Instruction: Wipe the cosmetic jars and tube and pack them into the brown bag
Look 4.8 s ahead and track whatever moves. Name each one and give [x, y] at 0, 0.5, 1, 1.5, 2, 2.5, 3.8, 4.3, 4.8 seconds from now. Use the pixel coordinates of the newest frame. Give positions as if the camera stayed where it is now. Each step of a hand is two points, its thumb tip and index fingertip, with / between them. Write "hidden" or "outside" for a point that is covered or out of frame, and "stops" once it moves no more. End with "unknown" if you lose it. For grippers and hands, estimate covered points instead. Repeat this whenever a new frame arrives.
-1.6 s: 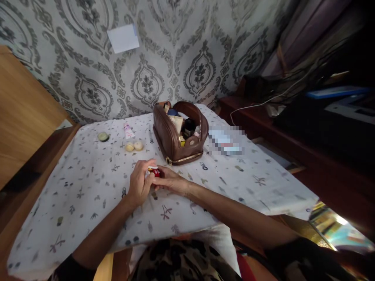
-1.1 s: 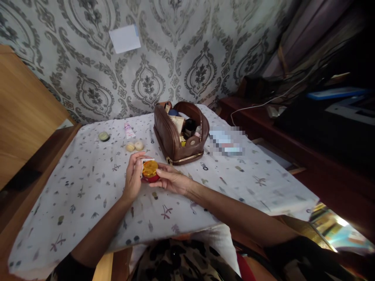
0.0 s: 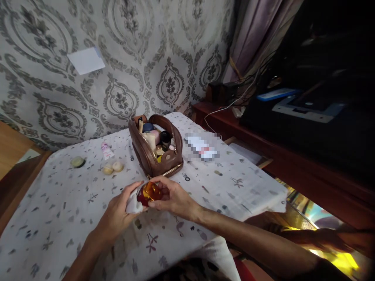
red jar with gold lid: [151, 193] [177, 153] [163, 141] [160, 145] stops
white wipe: [134, 201] [149, 206] [149, 207] [151, 207] [151, 207] [116, 179] hidden [106, 196] [120, 206]
pale jar with dark green lid: [77, 162] [77, 162] [77, 162] [77, 162] [77, 162] [77, 162] hidden [110, 183] [120, 192]
left hand: [143, 203]/[142, 184] [154, 198]/[155, 198] [154, 199]/[157, 198] [155, 200]/[159, 200] [154, 200]/[158, 200] [116, 183]/[121, 172] unknown
right hand: [146, 205]/[148, 185] [179, 160]/[181, 145] [167, 142]/[160, 136] [164, 146]/[158, 140] [162, 139]/[160, 141] [146, 187]/[163, 191] [114, 205]/[126, 209] [123, 184]/[121, 184] [124, 192]/[127, 187]

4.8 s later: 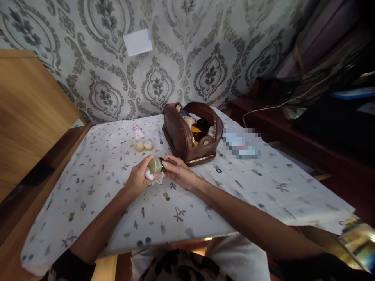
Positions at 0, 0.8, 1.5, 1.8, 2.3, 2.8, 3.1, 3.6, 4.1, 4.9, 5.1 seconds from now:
white wipe: [152, 177] [152, 172] [146, 173] [147, 181] [148, 183] [147, 173] [150, 169] [158, 181] [152, 170] stops
left hand: [159, 172]/[155, 158] [155, 171]/[159, 162] [162, 178]/[155, 172] [155, 171]/[154, 180] [152, 167]/[153, 185] [154, 164]/[154, 168] [160, 170]/[156, 163] [164, 178]/[169, 170] [157, 170]/[157, 158] [160, 173]/[157, 154] [158, 172]/[158, 154]
right hand: [163, 164]/[162, 162] [162, 165]/[161, 164] [157, 177]/[155, 162] [158, 176]/[152, 165] [156, 178]/[156, 161] [158, 173]/[159, 159] [157, 177]/[156, 162] [158, 176]/[160, 169] [157, 172]/[160, 160] [164, 162]/[160, 158] [164, 162]/[159, 159]

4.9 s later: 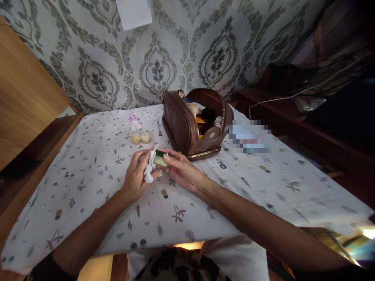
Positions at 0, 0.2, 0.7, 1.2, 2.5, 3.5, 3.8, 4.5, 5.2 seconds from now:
white wipe: [150, 165] [150, 168] [148, 169] [150, 163] [152, 171] [150, 166] [149, 167] [196, 167] [200, 173]
pale jar with dark green lid: [160, 159] [161, 159] [161, 162] [164, 157] [165, 151] [158, 167] [159, 163] [239, 109] [209, 125]
left hand: [158, 169]/[155, 147] [156, 168]/[155, 147] [154, 167]/[156, 148] [153, 167]/[157, 150] [158, 172]/[155, 150] [162, 176]/[153, 155] [162, 170]/[151, 164] [200, 162]/[199, 135] [200, 168]/[206, 144]
right hand: [163, 156]/[158, 151] [163, 156]/[157, 152] [166, 152]/[158, 158] [165, 153]/[161, 154] [158, 159]/[167, 148] [158, 165]/[157, 157] [158, 165]/[157, 158] [243, 114]/[241, 97] [208, 129]/[202, 117]

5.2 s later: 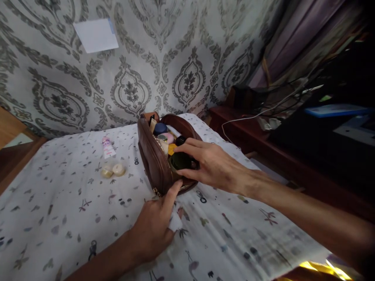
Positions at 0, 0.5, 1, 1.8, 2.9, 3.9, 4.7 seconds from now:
white wipe: [175, 222] [174, 223] [175, 222] [174, 222] hidden [118, 223] [103, 223]
small yellow cream jar: [107, 172] [107, 172] [107, 172] [107, 172] [107, 170] [125, 206] [113, 224]
left hand: [176, 212]/[180, 181] [175, 214]/[179, 180] [174, 214]/[179, 180] [175, 213]/[178, 179] [108, 178]/[109, 166] [127, 209]/[131, 195] [102, 197]/[111, 207]
right hand: [179, 168]/[172, 153] [183, 172]/[175, 159] [185, 166]/[182, 151] [181, 167]/[178, 162] [118, 205]/[118, 206] [121, 214]/[127, 206] [112, 236]/[120, 212]

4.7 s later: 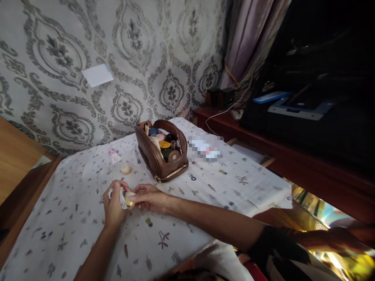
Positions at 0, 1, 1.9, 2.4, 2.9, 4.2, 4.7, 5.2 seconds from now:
small yellow cream jar: [129, 200] [130, 201] [131, 199] [132, 193] [133, 194] [126, 195] [126, 200] [128, 195]
left hand: [119, 180]/[126, 189] [124, 183]/[129, 193] [127, 184]/[129, 186] [126, 185]/[127, 187] [130, 184]/[130, 183] [120, 181]/[124, 185] [124, 182]/[126, 185] [128, 183]/[129, 185]
right hand: [130, 199]/[133, 193] [130, 199]/[133, 193] [129, 208]/[128, 197] [126, 202]/[131, 191] [130, 204]/[129, 190] [126, 205]/[127, 189] [126, 208]/[125, 195] [128, 202]/[130, 185]

